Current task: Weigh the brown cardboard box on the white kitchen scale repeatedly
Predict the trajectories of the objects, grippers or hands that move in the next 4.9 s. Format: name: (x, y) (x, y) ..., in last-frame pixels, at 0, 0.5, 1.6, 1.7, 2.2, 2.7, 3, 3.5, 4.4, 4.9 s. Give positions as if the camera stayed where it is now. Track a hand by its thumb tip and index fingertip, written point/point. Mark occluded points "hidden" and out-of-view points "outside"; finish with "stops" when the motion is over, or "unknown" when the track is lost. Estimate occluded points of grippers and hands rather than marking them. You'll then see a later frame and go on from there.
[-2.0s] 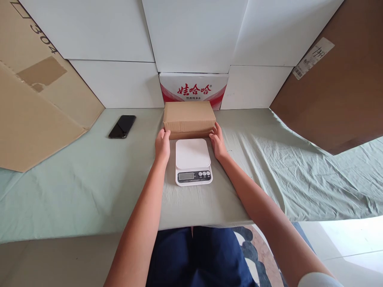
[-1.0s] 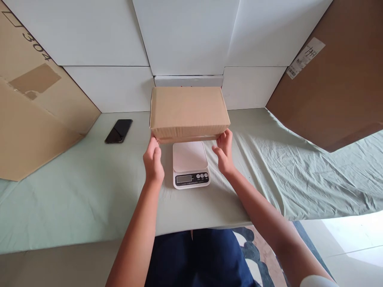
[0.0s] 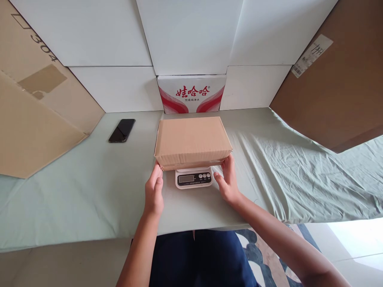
small brown cardboard box: (193, 142) (193, 142) (193, 142) (193, 142) (193, 142) (193, 142) (193, 142) (194, 142) (190, 119) (189, 119)
left hand: (160, 175)/(161, 158) (158, 175)/(160, 158) (145, 176)/(148, 158) (145, 176)/(148, 158) (146, 176)/(149, 158) (149, 177)/(151, 158) (155, 179)/(155, 159) (162, 180)/(159, 159) (175, 139)/(169, 125) (175, 138)/(166, 125)
right hand: (215, 172)/(221, 149) (216, 170)/(221, 149) (231, 160)/(230, 146) (231, 160)/(230, 146) (231, 160)/(228, 147) (230, 160)/(227, 148) (230, 160)/(226, 148) (225, 163)/(222, 146) (208, 128)/(212, 120) (206, 130)/(211, 120)

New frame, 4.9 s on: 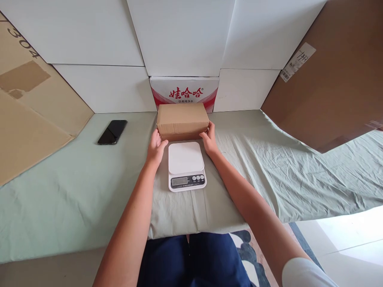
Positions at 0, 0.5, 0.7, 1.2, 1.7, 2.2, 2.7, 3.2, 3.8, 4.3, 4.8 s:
small brown cardboard box: (183, 120) (183, 121) (183, 121) (183, 121) (183, 121) (183, 121) (183, 118) (184, 136) (185, 143) stops
left hand: (168, 140)/(159, 126) (158, 137)/(148, 125) (159, 137)/(149, 125) (161, 137)/(152, 126) (164, 138)/(156, 126) (168, 137)/(162, 124) (168, 135)/(163, 124) (162, 166)/(154, 152) (163, 172)/(154, 158) (163, 172)/(154, 157) (160, 171)/(151, 155)
right hand: (199, 132)/(205, 122) (205, 132)/(211, 121) (204, 131)/(209, 122) (203, 131)/(207, 122) (202, 131)/(205, 122) (201, 132)/(202, 123) (200, 130)/(202, 119) (209, 164)/(212, 141) (210, 163)/(212, 144) stops

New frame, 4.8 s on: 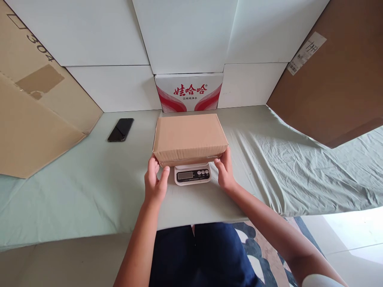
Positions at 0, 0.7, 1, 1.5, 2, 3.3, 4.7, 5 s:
small brown cardboard box: (190, 139) (190, 140) (190, 140) (190, 140) (190, 140) (190, 140) (189, 120) (189, 120)
left hand: (167, 166)/(157, 150) (143, 165)/(134, 151) stops
right hand: (216, 158)/(217, 140) (242, 142)/(237, 136) (241, 142)/(236, 136) (242, 142)/(236, 136) (242, 141)/(234, 136) (240, 141)/(234, 136) (206, 127)/(210, 117) (207, 127)/(210, 116)

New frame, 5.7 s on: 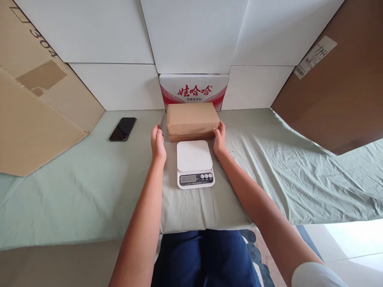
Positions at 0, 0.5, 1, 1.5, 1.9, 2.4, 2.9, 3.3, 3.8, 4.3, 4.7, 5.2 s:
small brown cardboard box: (193, 121) (193, 121) (193, 121) (193, 121) (192, 121) (192, 116) (194, 142) stops
left hand: (159, 128)/(159, 123) (159, 127)/(160, 122) (168, 129)/(170, 124) (169, 131)/(173, 125) (170, 132)/(173, 125) (167, 135)/(169, 124) (165, 174)/(163, 153) (166, 172)/(165, 152) (152, 171)/(147, 151) (144, 170)/(145, 151) stops
right hand: (214, 129)/(217, 120) (213, 128)/(214, 121) (212, 129)/(213, 123) (211, 130)/(209, 125) (210, 129)/(209, 123) (208, 137)/(217, 119) (217, 160)/(221, 142) (217, 162)/(223, 142) (238, 154)/(244, 136) (250, 147)/(243, 138) (247, 145)/(241, 138) (245, 145)/(241, 137)

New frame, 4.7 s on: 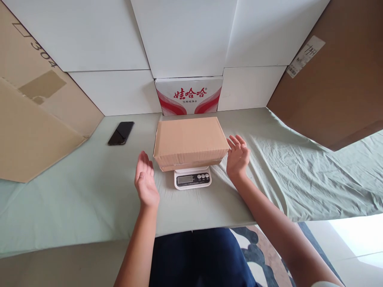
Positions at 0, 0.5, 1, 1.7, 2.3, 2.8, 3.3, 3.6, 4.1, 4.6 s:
small brown cardboard box: (191, 143) (191, 143) (191, 143) (191, 143) (191, 143) (191, 143) (191, 142) (191, 117) (187, 121) (188, 122)
left hand: (141, 171)/(142, 154) (144, 171)/(142, 153) (144, 170)/(142, 153) (145, 170)/(143, 152) (143, 170)/(143, 153) (145, 169)/(146, 151) (164, 172)/(163, 153) (171, 141)/(167, 131) (173, 135)/(171, 128) (171, 134)/(171, 128)
right hand: (242, 144)/(237, 137) (239, 144)/(236, 136) (240, 143)/(236, 136) (238, 143)/(233, 137) (236, 144)/(232, 138) (235, 145)/(231, 138) (219, 154)/(217, 143) (213, 132)/(215, 120) (205, 129)/(207, 122) (205, 129)/(207, 122)

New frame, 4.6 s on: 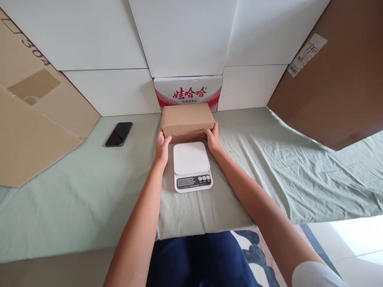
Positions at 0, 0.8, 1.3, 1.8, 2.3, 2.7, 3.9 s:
small brown cardboard box: (188, 123) (187, 123) (188, 123) (190, 123) (191, 143) stops
left hand: (171, 135)/(170, 129) (163, 135)/(163, 129) (165, 133)/(169, 129) (165, 154)/(165, 136) (163, 177)/(162, 155) (162, 177)/(161, 155) (140, 137)/(152, 134)
right hand: (205, 130)/(208, 122) (207, 133)/(209, 123) (205, 134)/(205, 123) (213, 148)/(218, 127) (214, 164)/(219, 143) (215, 165)/(220, 143) (222, 136)/(223, 133)

